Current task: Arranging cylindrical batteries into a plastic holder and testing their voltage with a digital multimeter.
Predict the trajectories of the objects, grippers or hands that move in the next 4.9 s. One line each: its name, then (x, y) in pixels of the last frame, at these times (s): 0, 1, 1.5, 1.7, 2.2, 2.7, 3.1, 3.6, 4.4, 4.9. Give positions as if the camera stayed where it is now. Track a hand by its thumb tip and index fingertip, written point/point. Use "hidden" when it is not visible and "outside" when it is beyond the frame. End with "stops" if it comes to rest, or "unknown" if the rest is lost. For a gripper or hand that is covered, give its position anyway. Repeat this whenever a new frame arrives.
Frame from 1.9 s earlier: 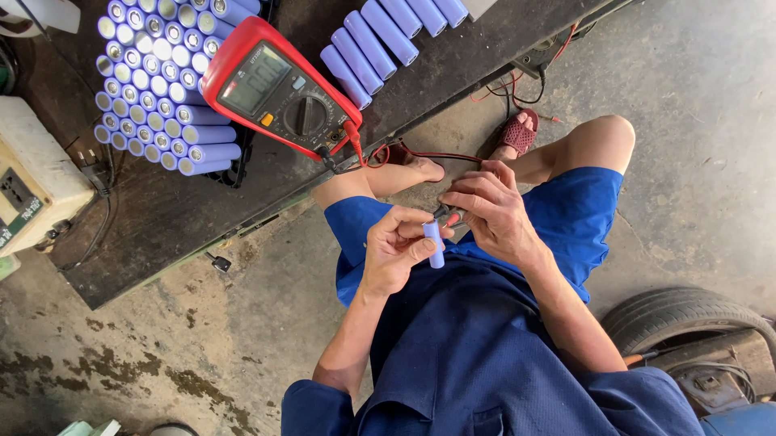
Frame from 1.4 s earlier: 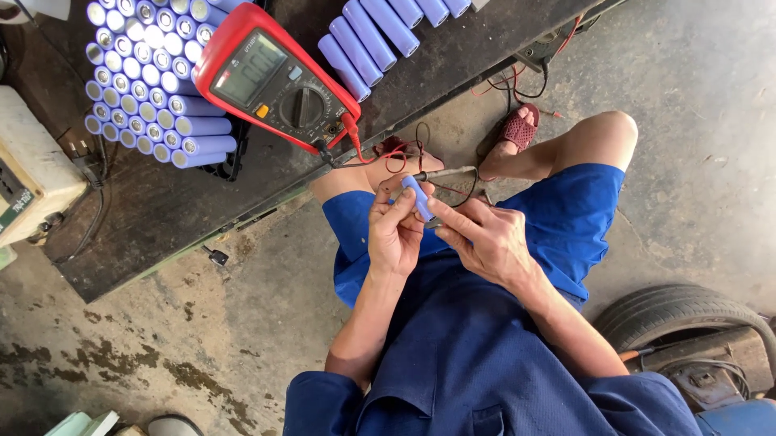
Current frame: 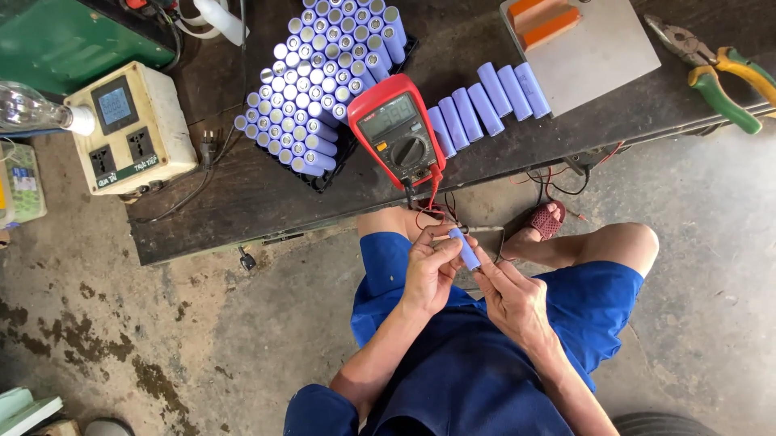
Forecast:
purple cylindrical battery: (463, 248) (486, 121) (503, 31) stops
purple cylindrical battery: (532, 90) (532, 90) (540, 87) (576, 146) (511, 234) (494, 241) (494, 227) (502, 230) (514, 89) (480, 22)
black multimeter probe: (481, 229) (517, 244) (537, 249) (554, 229) (519, 217) (520, 209) (517, 196) (525, 201) (525, 215) (534, 234)
red multimeter probe: hidden (523, 262) (543, 263) (563, 250) (532, 233) (546, 240) (516, 255) hidden hidden (544, 257)
left hand: (460, 240)/(455, 225) (488, 13)/(478, 23) (535, 111)/(536, 66) (560, 188)/(587, 105) (515, 239)/(519, 203) (493, 229)/(489, 215) (486, 211)/(483, 200) (497, 214)/(491, 204) (506, 85)/(504, 81) (482, 26)/(471, 4)
right hand: (481, 272)/(477, 253) (503, 249)/(496, 242) (523, 247)/(521, 228) (546, 233)/(554, 214) (534, 219)/(528, 199) (534, 244)/(560, 198) (515, 257)/(512, 237) (519, 260)/(512, 242) (515, 220)/(508, 209) (521, 238)/(520, 223)

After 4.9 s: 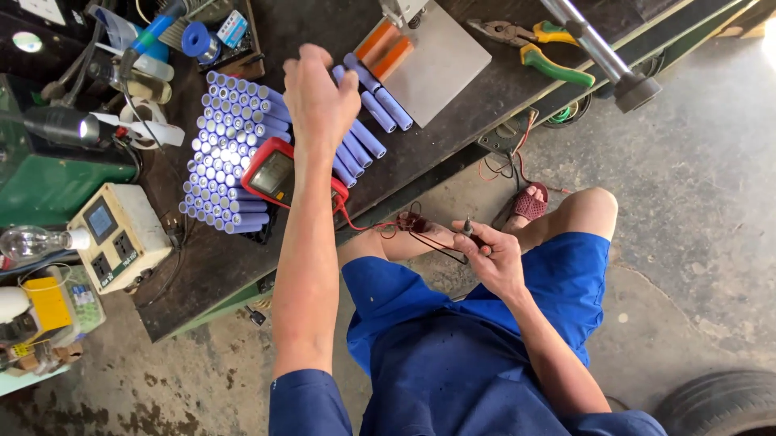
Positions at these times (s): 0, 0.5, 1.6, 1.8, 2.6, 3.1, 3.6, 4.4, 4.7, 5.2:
purple cylindrical battery: (378, 111) (378, 114) (419, 244) (412, 229) (420, 227) (419, 229) (432, 246) (346, 100) stops
purple cylindrical battery: (394, 108) (394, 108) (394, 108) (394, 108) (394, 108) (394, 108) (394, 108) (400, 115) (400, 117) (439, 218)
black multimeter probe: (469, 230) (468, 236) (440, 209) (428, 196) (426, 196) (413, 204) (441, 213) (481, 227) (481, 230) (470, 198)
red multimeter probe: (484, 248) (484, 252) (467, 234) (438, 248) (439, 247) (441, 247) (460, 245) (489, 243) (490, 242) (486, 211)
left hand: (350, 76)/(333, 63) (398, 133)/(365, 95) (417, 238)/(417, 220) (407, 223)/(403, 209) (415, 219)/(405, 209) (420, 219)/(411, 207) (446, 242)/(446, 209) (419, 131)/(385, 95) (412, 138)/(386, 95) (442, 220)/(439, 196)
right hand: (457, 237)/(455, 224) (458, 238)/(452, 228) (458, 233)/(467, 188) (447, 259)/(439, 229) (442, 248)/(440, 229) (443, 252)/(442, 234) (431, 247)/(441, 242) (466, 233)/(462, 223) (467, 231)/(463, 217) (483, 203)/(467, 174)

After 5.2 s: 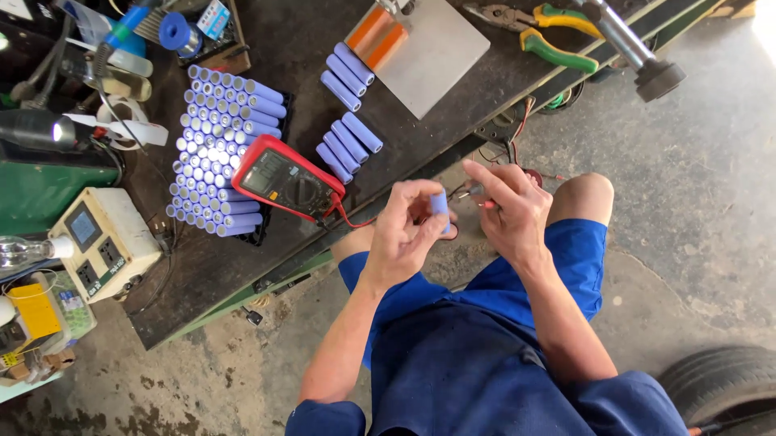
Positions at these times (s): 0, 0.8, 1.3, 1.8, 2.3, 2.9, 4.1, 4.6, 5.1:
purple cylindrical battery: (440, 213) (410, 219) (420, 218) (419, 221) (435, 248) hidden (324, 95) stops
purple cylindrical battery: (361, 132) (361, 132) (361, 132) (361, 132) (361, 132) (361, 132) (416, 248) (412, 251) (408, 232)
black multimeter probe: (470, 191) (425, 187) (420, 189) (417, 194) (439, 206) (463, 219) (434, 223) (419, 222) (424, 196)
red multimeter probe: (487, 205) (434, 246) (423, 241) hidden hidden (476, 237) (450, 236) (448, 234) (426, 255)
left hand: (443, 216)/(439, 191) (407, 215)/(401, 198) (416, 215)/(405, 197) (421, 215)/(408, 199) (447, 244)/(448, 213) (331, 74)/(317, 75) (420, 253)/(416, 215) (410, 245)/(409, 230) (400, 223)/(396, 211)
right hand: (485, 197)/(466, 166) (438, 245)/(431, 219) (441, 240)/(433, 223) (441, 243)/(434, 226) (436, 240)/(440, 234) (450, 225)/(444, 215) (447, 219)/(431, 205) (432, 233)/(440, 189) (429, 257)/(420, 240)

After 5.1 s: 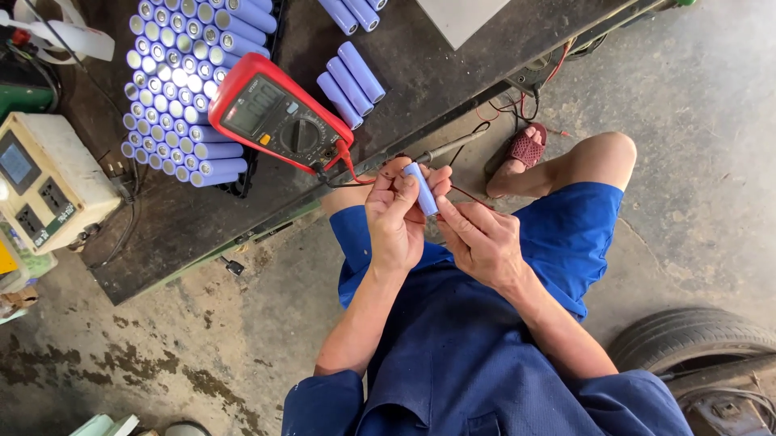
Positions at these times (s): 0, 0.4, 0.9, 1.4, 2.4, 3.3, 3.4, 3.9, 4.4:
purple cylindrical battery: (421, 189) (430, 187) (428, 188) (462, 193) (427, 45) stops
purple cylindrical battery: (361, 71) (361, 71) (361, 71) (361, 71) (381, 88) (416, 212) (406, 203) (415, 210) (423, 229)
black multimeter probe: (445, 148) (447, 150) (450, 149) (451, 140) (451, 120) (445, 180) (449, 185) (442, 185) (437, 194)
red multimeter probe: (441, 217) (447, 216) (447, 213) (452, 194) (462, 153) (466, 199) (470, 204) (463, 201) (458, 208)
left hand: (414, 179)/(409, 164) (422, 178)/(417, 160) (423, 176)/(418, 161) (477, 180)/(482, 155) (402, 118)/(383, 22) (428, 214)/(414, 173) (405, 201)/(396, 178) (406, 204)/(417, 173) (430, 221)/(428, 204)
right hand: (444, 219)/(436, 200) (451, 214)/(441, 204) (451, 217)/(439, 203) (456, 184)/(458, 154) (447, 132)/(450, 100) (457, 177)/(442, 155) (460, 182)/(445, 159) (464, 178)/(441, 159) (452, 189)/(435, 167)

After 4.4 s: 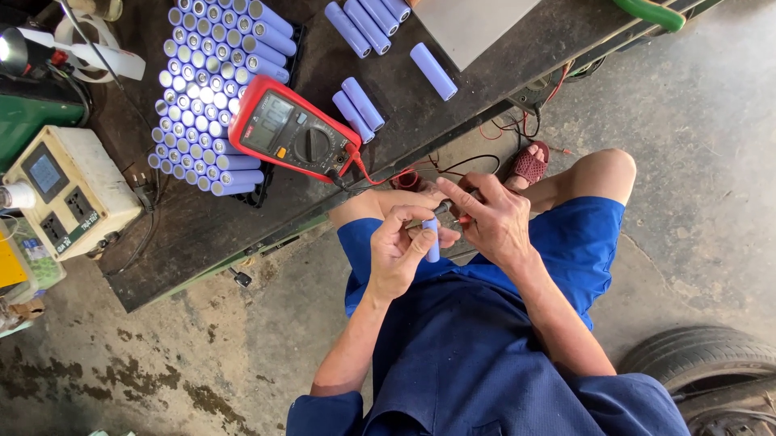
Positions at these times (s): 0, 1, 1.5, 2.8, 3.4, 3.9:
purple cylindrical battery: (430, 240) (419, 207) (419, 208) (433, 84) stops
purple cylindrical battery: (363, 103) (363, 103) (363, 103) hidden (428, 188) (417, 211)
black multimeter probe: (444, 207) (440, 169) (437, 171) (469, 173) (468, 180) (443, 196)
red multimeter probe: (464, 220) (441, 234) (442, 229) (489, 206) (499, 206) (479, 212)
left hand: (438, 232)/(436, 216) (408, 195)/(405, 183) (409, 193)/(407, 182) (397, 124)/(377, 75) (433, 224)/(431, 157) (424, 216)/(422, 189)
right hand: (458, 202)/(442, 181) (444, 231)/(435, 221) (443, 231)/(434, 223) (466, 194)/(466, 187) (476, 187)/(478, 171) (470, 195)/(459, 180)

